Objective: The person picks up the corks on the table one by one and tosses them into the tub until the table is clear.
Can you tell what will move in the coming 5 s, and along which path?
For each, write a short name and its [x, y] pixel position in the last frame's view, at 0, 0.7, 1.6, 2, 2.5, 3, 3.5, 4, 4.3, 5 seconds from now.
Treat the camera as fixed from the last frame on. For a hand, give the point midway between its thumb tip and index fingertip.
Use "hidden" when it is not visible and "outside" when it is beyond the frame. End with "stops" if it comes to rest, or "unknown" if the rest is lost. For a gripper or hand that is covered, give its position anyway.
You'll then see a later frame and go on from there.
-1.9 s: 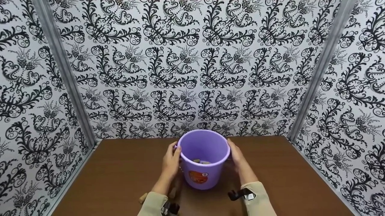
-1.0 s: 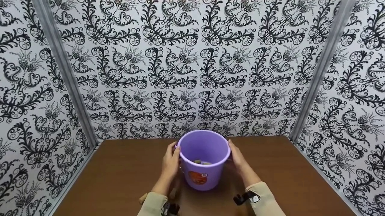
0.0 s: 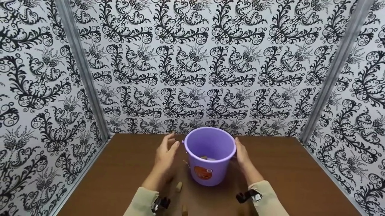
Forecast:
left hand: [177, 139] [181, 160] [182, 183] [183, 190] [183, 193] [182, 197] [181, 195] [185, 205] [188, 210] [193, 215]

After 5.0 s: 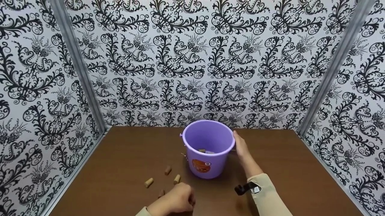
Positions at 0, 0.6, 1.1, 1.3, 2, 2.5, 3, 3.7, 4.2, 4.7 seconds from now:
brown cork: [188, 203] [193, 204] [194, 202] [193, 195] [196, 167] [195, 151] [193, 138] [198, 129] [206, 129] [207, 132]
left hand: [191, 208] [188, 209] [190, 206] [194, 199] [195, 170] [197, 153] [198, 140] [203, 132] [209, 134] [211, 136]

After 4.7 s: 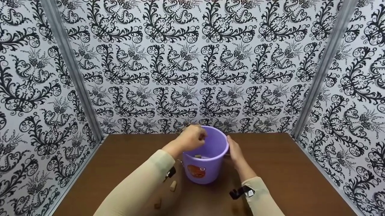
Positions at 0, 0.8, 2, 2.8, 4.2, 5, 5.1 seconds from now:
brown cork: [202, 137] [208, 155] stops
left hand: [205, 141] [205, 143] [183, 164] [165, 172] [159, 194] [164, 197] [165, 197]

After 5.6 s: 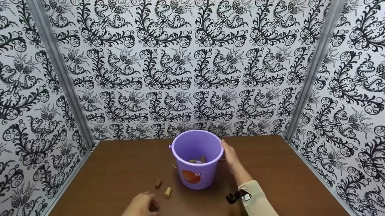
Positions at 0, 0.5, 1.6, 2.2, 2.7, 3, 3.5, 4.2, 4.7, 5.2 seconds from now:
dark brown cork: hidden [152, 208] [153, 210] [157, 210] [158, 203] [159, 200] [163, 194] [167, 183] [173, 174] [177, 164]
left hand: [159, 213] [157, 213] outside outside [161, 209] [162, 205] [165, 198] [171, 185] [176, 176] [182, 164]

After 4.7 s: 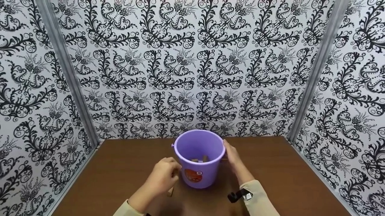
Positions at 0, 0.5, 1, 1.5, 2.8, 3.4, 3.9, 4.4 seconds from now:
dark brown cork: [175, 172] [179, 162] [184, 157] [188, 149] [197, 138] hidden hidden hidden
left hand: [178, 174] [184, 163] [189, 159] [192, 151] [200, 143] [197, 142] [192, 149] [184, 159]

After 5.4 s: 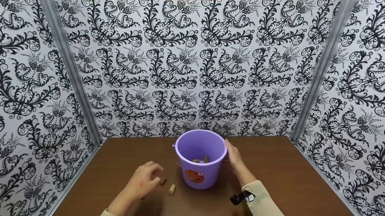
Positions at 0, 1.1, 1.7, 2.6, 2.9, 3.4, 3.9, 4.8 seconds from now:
left hand: [161, 176] [154, 187] [152, 193] [148, 197] [146, 198] [147, 197] [148, 196] [149, 194]

